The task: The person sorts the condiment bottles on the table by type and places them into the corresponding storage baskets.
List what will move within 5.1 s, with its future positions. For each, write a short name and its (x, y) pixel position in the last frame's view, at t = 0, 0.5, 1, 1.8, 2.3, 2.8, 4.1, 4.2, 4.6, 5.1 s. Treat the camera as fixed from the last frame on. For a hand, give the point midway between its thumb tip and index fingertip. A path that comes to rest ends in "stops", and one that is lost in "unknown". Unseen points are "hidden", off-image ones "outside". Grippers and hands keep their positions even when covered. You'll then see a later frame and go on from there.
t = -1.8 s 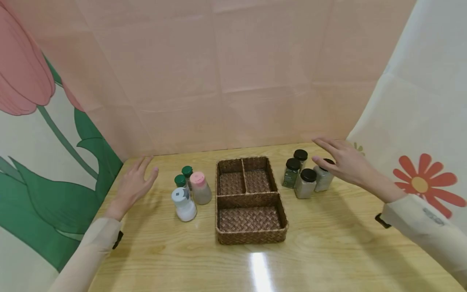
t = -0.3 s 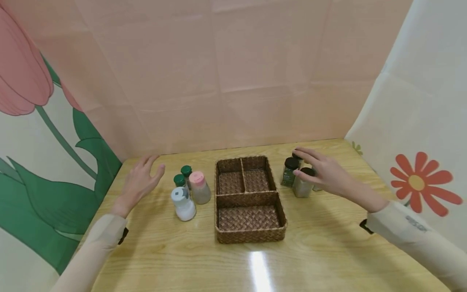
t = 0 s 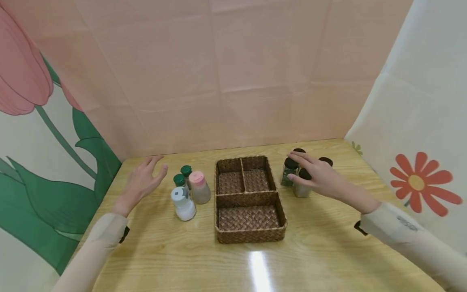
left hand: (177, 161) (183, 163) (188, 163) (197, 165) (202, 165) (206, 168) (213, 176) stops
right hand: (302, 166) (293, 173) (288, 180) (283, 183) stops

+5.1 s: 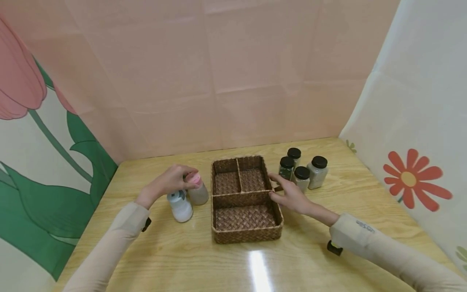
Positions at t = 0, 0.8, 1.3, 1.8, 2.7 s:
pink-capped shaker bottle: (197, 189) (196, 179) (196, 173) (197, 167) (203, 158)
left hand: (211, 179) (210, 167) (207, 166) (209, 160) (216, 149)

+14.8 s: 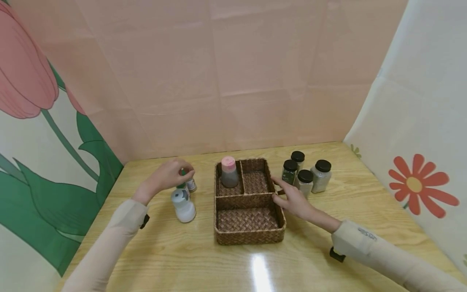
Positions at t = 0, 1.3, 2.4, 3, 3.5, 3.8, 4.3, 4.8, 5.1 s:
left hand: (207, 173) (203, 180) (201, 189) (201, 192) (200, 195) stops

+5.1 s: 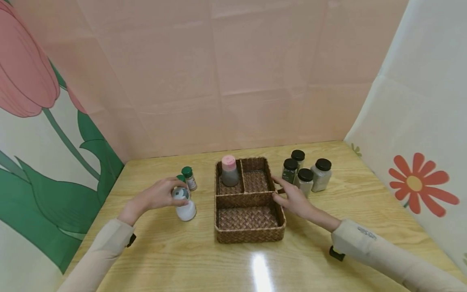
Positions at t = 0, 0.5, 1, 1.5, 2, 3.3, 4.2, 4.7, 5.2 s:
blue-capped white shaker bottle: (185, 204) (185, 205) (185, 204) (186, 204) (188, 199) (190, 192) (194, 181) (196, 177) (198, 175)
left hand: (200, 196) (200, 196) (200, 195) (202, 194) (203, 189) (206, 180) (208, 170) (210, 165) (213, 163)

